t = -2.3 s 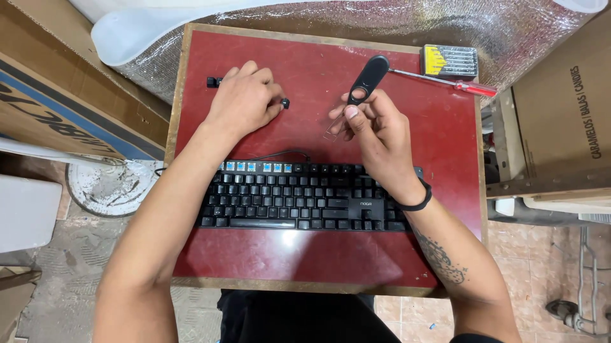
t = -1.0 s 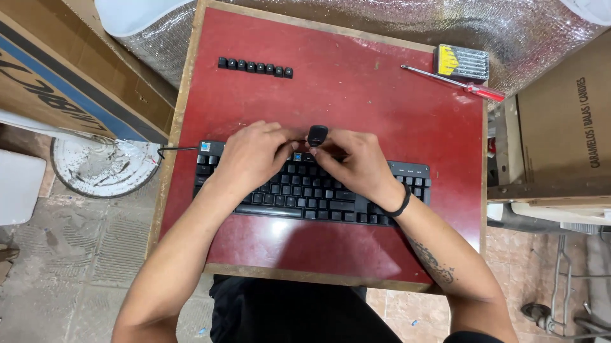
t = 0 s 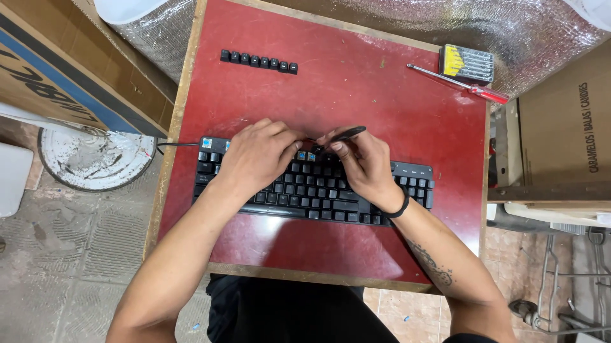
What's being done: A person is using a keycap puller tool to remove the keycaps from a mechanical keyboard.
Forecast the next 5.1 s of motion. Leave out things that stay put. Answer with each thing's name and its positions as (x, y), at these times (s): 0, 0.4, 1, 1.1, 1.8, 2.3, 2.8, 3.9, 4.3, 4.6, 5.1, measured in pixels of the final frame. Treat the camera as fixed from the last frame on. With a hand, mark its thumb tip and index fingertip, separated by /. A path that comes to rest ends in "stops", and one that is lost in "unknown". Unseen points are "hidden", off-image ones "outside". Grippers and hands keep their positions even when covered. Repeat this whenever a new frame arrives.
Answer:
black wire keycap puller: (342, 136) (350, 118) (349, 112) (350, 112) (403, 84) (409, 81) (409, 83) (344, 144) (324, 146) (308, 149) (314, 144)
black mechanical keyboard: (311, 185) (313, 185) (313, 185) (313, 185) (313, 185) (313, 185) (313, 185) (313, 186) (299, 186) (286, 187) (282, 189)
black keycap: (316, 151) (320, 153) (327, 157) (325, 157) (306, 97) (310, 95) (305, 75) stops
left hand: (299, 143)/(300, 140) (320, 155)/(327, 148) (324, 153)/(327, 147) (324, 155)/(327, 149) (302, 111)/(302, 97) (302, 97)/(300, 92) (300, 79)/(297, 74) (317, 158)/(312, 151) (303, 156)/(297, 151) (286, 156)/(281, 150) (290, 146)/(287, 141)
right hand: (333, 141)/(327, 139) (339, 134)/(333, 129) (338, 131)/(331, 123) (338, 131)/(331, 123) (388, 103)/(383, 95) (394, 101)/(387, 93) (394, 103)/(387, 94) (341, 155)/(347, 152) (320, 151)/(315, 152) (302, 155)/(295, 155) (306, 151)/(296, 150)

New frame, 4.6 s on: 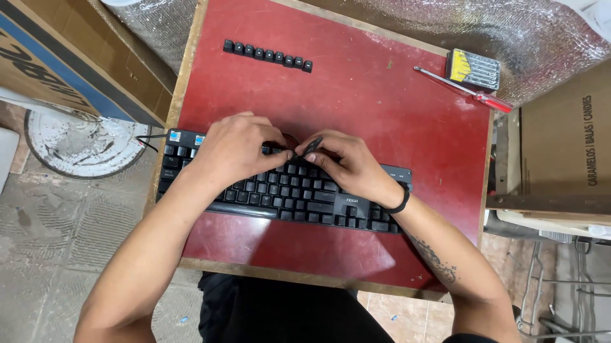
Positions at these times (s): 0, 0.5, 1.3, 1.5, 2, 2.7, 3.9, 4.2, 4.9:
black wire keycap puller: (311, 147) (318, 142) (354, 99) (355, 101) (385, 90) (355, 121) (363, 134) (372, 124) (381, 117)
black keycap: hidden hidden (312, 145) (314, 145) (308, 144) (320, 142) (324, 141) (333, 132) (342, 124)
blue keyboard switch: hidden hidden (309, 149) (310, 150) (302, 147) (312, 145) (306, 142) (300, 142) (300, 158)
left hand: (288, 152)/(283, 145) (292, 142)/(289, 137) (310, 149)/(312, 135) (311, 149)/(316, 136) (310, 149)/(312, 138) (313, 140)/(317, 136) (305, 141)/(308, 135) (302, 143)/(306, 134) (295, 160)/(297, 156)
right hand: (305, 153)/(298, 152) (309, 149)/(299, 147) (339, 119)/(330, 115) (341, 120)/(330, 117) (372, 111)/(360, 113) (311, 152)/(348, 150) (313, 150)/(355, 158) (322, 141)/(366, 150) (334, 133)/(378, 145)

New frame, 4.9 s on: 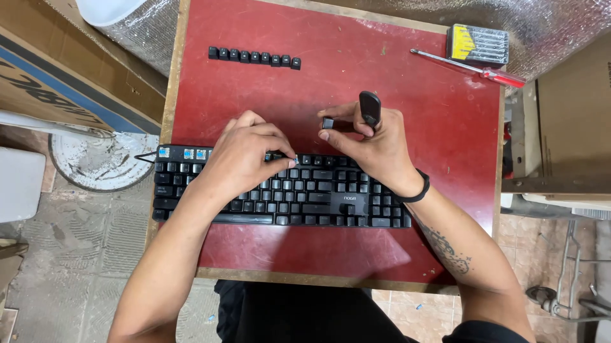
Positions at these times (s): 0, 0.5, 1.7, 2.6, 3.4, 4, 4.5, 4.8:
black wire keycap puller: (369, 111) (369, 111) (345, 97) (315, 48) (321, 143) (313, 151) (318, 155) (331, 141)
black keycap: (327, 123) (327, 123) (312, 109) (302, 62) stops
left hand: (288, 162)/(290, 158) (290, 164)/(290, 158) (291, 145)/(289, 113) (289, 149)/(287, 129) (291, 163)/(293, 156) (294, 164)/(287, 161) (293, 164)/(294, 155) (292, 164)/(294, 155)
right hand: (323, 132)/(369, 141) (321, 132)/(368, 141) (318, 117)/(346, 119) (306, 71)/(329, 65) (306, 152)/(310, 148) (305, 156)/(298, 158) (308, 157)/(300, 159) (316, 148)/(308, 150)

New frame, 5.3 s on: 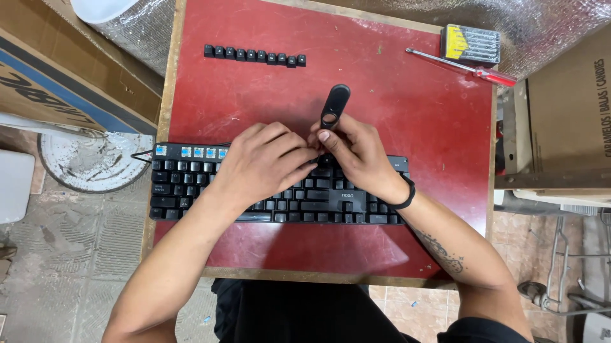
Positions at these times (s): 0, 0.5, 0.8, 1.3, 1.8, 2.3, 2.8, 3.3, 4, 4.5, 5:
black wire keycap puller: (333, 109) (325, 106) (324, 105) (325, 106) (344, 95) (328, 122) (318, 134) (324, 93) (318, 51) (342, 103) (324, 146)
black keycap: (313, 158) (319, 160) (318, 160) (313, 162) (309, 156) (305, 150) (304, 150) (314, 111) (310, 61) stops
left hand: (316, 162)/(310, 155) (319, 163)/(311, 159) (316, 164)/(317, 152) (313, 156)/(306, 156) (318, 155)/(317, 146) (322, 158)/(299, 144) (308, 149)/(297, 143) (306, 156)/(286, 137) (301, 152)/(286, 138) (296, 161)/(293, 149) (295, 157)/(291, 149)
right hand: (322, 129)/(312, 133) (318, 132)/(310, 132) (318, 130)/(310, 130) (315, 134)/(310, 133) (332, 122)/(321, 115) (310, 150)/(317, 141) (306, 159)/(310, 141) (318, 117)/(318, 108) (311, 70)/(318, 47) (328, 124)/(325, 125) (313, 155)/(313, 149)

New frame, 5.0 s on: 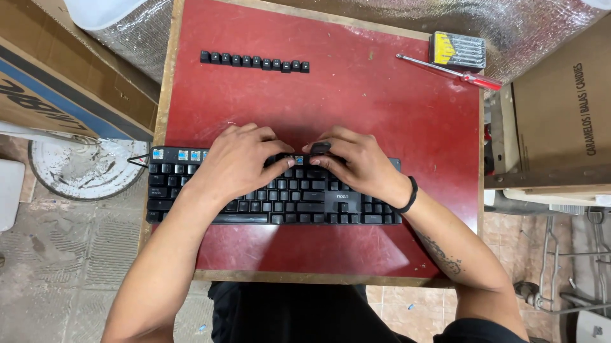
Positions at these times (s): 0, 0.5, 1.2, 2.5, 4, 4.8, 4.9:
black wire keycap puller: (320, 149) (318, 148) (344, 140) (401, 126) (347, 127) (384, 97) (387, 95)
black keycap: hidden hidden (317, 159) (299, 142) (318, 162) (348, 130) (349, 126)
blue keyboard switch: hidden hidden hidden (291, 145) hidden (310, 160) (311, 158)
left hand: (292, 160)/(287, 152) (292, 161)/(287, 153) (291, 162)/(287, 153) (296, 150)/(297, 135) (317, 169)/(306, 164) (303, 164)/(307, 156) (306, 163)/(307, 157)
right hand: (309, 157)/(309, 152) (313, 157)/(312, 159) (329, 147)/(320, 150) (370, 133)/(366, 136) (309, 173)/(348, 161) (341, 141)/(386, 134) (342, 138)/(388, 132)

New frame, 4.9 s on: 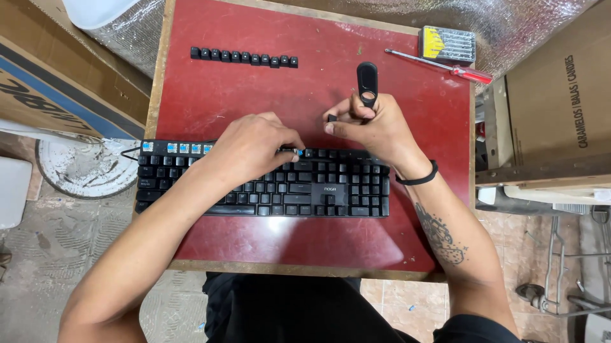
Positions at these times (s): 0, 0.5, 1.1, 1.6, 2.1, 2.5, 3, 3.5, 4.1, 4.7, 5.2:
black wire keycap puller: (368, 86) (370, 83) (362, 87) (342, 71) (325, 40) (315, 37) (337, 68) (313, 141) (317, 148) (344, 123) (324, 92)
black keycap: (331, 118) (334, 115) (329, 118) (322, 91) (304, 65) (299, 61) stops
left hand: (291, 156)/(293, 150) (291, 158)/(290, 153) (290, 154)/(289, 145) (271, 145)/(271, 136) (272, 152)/(269, 141) (271, 151)/(268, 141) (269, 150)/(268, 142) (269, 149)/(268, 141) (270, 150)/(268, 141) (284, 158)/(283, 136) (307, 146)/(303, 146)
right hand: (325, 130)/(369, 123) (325, 124)/(371, 119) (323, 128)/(363, 123) (322, 102)/(347, 99) (309, 75)/(331, 69) (304, 69)/(323, 65) (334, 81)/(316, 93) (303, 148)/(302, 143) (309, 146)/(300, 150) (325, 136)/(317, 137) (312, 118)/(305, 122)

